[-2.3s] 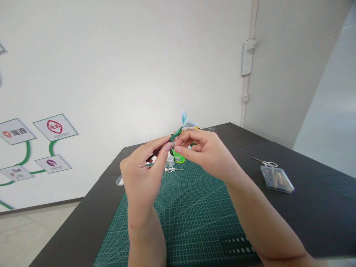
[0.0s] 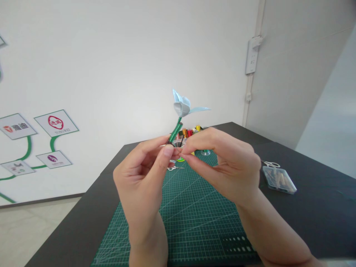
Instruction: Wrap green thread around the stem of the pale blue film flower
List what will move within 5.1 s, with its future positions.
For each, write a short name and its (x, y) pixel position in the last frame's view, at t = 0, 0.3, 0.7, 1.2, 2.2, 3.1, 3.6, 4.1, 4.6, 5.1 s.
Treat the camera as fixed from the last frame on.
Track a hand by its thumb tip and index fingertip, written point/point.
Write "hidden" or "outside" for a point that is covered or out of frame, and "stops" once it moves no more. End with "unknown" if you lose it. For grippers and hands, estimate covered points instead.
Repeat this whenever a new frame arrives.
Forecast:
pale blue film flower on a dark stick stem: (176, 131) (177, 132) (177, 131) (174, 132) (172, 129) (177, 130) (180, 130) (180, 132) (183, 134) (184, 134)
left hand: (171, 146)/(169, 138) (171, 146)/(170, 138) (170, 146)/(171, 137) (170, 144)/(169, 138) (169, 142)/(168, 134) (174, 144)/(170, 137) (176, 146)/(172, 136) (175, 147)/(173, 138) (177, 150)/(176, 139) (177, 152)/(176, 140)
right hand: (185, 152)/(183, 160) (184, 151)/(179, 161) (182, 149)/(180, 159) (180, 155)/(183, 156) (184, 152)/(187, 149) (184, 148)/(181, 160) (182, 148)/(181, 160) (184, 148)/(185, 159) stops

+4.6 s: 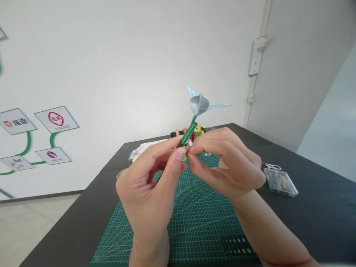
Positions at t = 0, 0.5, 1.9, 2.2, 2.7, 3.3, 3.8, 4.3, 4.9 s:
pale blue film flower on a dark stick stem: (189, 133) (191, 133) (190, 144) (192, 173) (190, 164) (191, 167) (190, 168) stops
strand of green thread: hidden hidden hidden (192, 183) (190, 171) (190, 171) (191, 174) stops
left hand: (182, 149)/(182, 139) (182, 151)/(182, 139) (188, 153)/(188, 147) (192, 176)/(191, 175) (189, 166)/(190, 168) (190, 168)/(191, 171) (189, 168)/(190, 172) stops
right hand: (189, 147)/(189, 162) (191, 147)/(190, 160) (192, 159)/(195, 164) (195, 181)/(195, 184) (193, 171)/(193, 172) (192, 172)/(192, 172) (192, 175)/(192, 174) stops

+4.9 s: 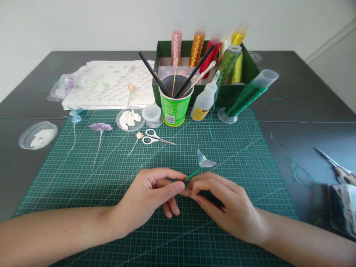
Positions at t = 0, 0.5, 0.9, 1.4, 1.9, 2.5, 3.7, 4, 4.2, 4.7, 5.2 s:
pale blue film flower on a dark stick stem: (191, 177) (191, 177) (191, 178) (187, 170) (188, 171) (190, 175) (190, 175) (191, 177) (184, 158) (190, 170) (189, 166)
strand of green thread: (189, 191) (189, 191) (189, 190) (190, 191) (191, 189) (190, 189) (192, 191) (191, 196) (182, 207) (183, 189) (184, 193)
left hand: (188, 184)/(188, 181) (187, 184)/(189, 181) (188, 185)/(187, 185) (185, 177)/(187, 175) (186, 178)/(188, 175) (188, 184)/(188, 178) (188, 181)/(190, 178) (188, 181)/(190, 179) (182, 168)/(185, 167) (185, 177)/(191, 174) (184, 174)/(188, 172)
right hand: (193, 195)/(191, 197) (195, 194)/(192, 196) (195, 194)/(192, 195) (197, 194)/(193, 197) (199, 189)/(196, 191) (197, 191)/(193, 194) (199, 188)/(194, 196) (196, 196)/(191, 205) (190, 231)/(185, 235) (188, 188)/(181, 179) (186, 194)/(186, 204)

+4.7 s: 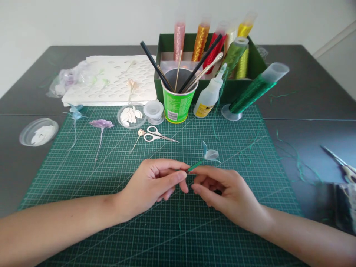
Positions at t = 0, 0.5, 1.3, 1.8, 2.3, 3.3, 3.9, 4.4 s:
pale blue film flower on a dark stick stem: (193, 168) (193, 164) (192, 166) (193, 166) (193, 168) (198, 240) (178, 190) (173, 168)
small white-handled scissors: (157, 135) (157, 135) (157, 135) (157, 135) (157, 135) (145, 141) (188, 182) (218, 173)
strand of green thread: (186, 187) (188, 191) (189, 189) (193, 187) (200, 188) hidden hidden (170, 229)
left hand: (188, 175)/(194, 172) (188, 171)/(191, 170) (189, 171)/(190, 170) (190, 174)/(191, 172) (190, 172)/(189, 177) (187, 248)/(188, 239) (171, 197)/(176, 202) (173, 174)/(173, 174)
right hand: (191, 186)/(183, 177) (190, 193)/(189, 202) (191, 191)/(192, 204) (192, 186)/(199, 188) (203, 190)/(200, 197) (153, 138)/(145, 132) (195, 168)/(193, 174) (229, 173)/(221, 167)

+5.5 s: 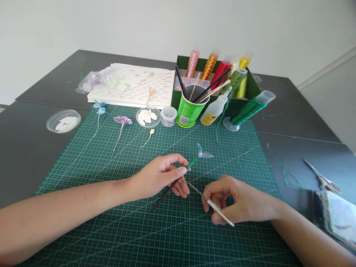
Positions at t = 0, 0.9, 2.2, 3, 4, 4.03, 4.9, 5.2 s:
pale blue film flower on a dark stick stem: (189, 166) (192, 173) (181, 144) (181, 143) (182, 162) (183, 164) hidden hidden
small white-handled scissors: (211, 203) (211, 204) (217, 175) (211, 165) stops
strand of green thread: (186, 208) (186, 212) (180, 200) (180, 200) hidden hidden hidden hidden
left hand: (193, 169)/(186, 172) (196, 176)/(191, 178) (183, 150)/(178, 150) (180, 150)/(177, 147) (185, 166)/(180, 160) (186, 168)/(182, 162) unknown
right hand: (209, 231)/(209, 217) (212, 237)/(206, 216) (216, 181)/(228, 185) (211, 205)/(199, 208) (233, 192)/(235, 194) (235, 192)/(237, 194) (95, 167)/(103, 175) unknown

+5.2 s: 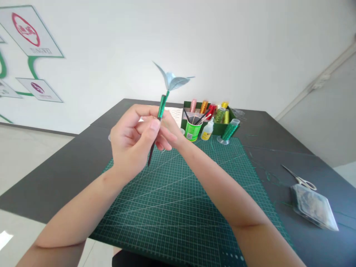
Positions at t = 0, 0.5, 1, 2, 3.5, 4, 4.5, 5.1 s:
pale blue film flower on a dark stick stem: (162, 108) (168, 114) (201, 168) (204, 178) (215, 213) (218, 208) (207, 176) (207, 177)
strand of green thread: hidden hidden hidden hidden (205, 201) (204, 197) (253, 154) (272, 177)
left hand: (163, 119)/(164, 117) (170, 117)/(168, 120) (204, 168)/(199, 171) (203, 179)/(201, 181) (206, 210)/(209, 210) (207, 206)/(208, 207) (201, 180)/(202, 181) (208, 182)/(203, 183)
right hand: (140, 112)/(141, 118) (169, 182)/(160, 165) (209, 171)/(203, 171) (212, 181)/(208, 185) (206, 205)/(206, 209) (207, 198)/(208, 202) (253, 153)/(253, 155) (313, 199)/(328, 198)

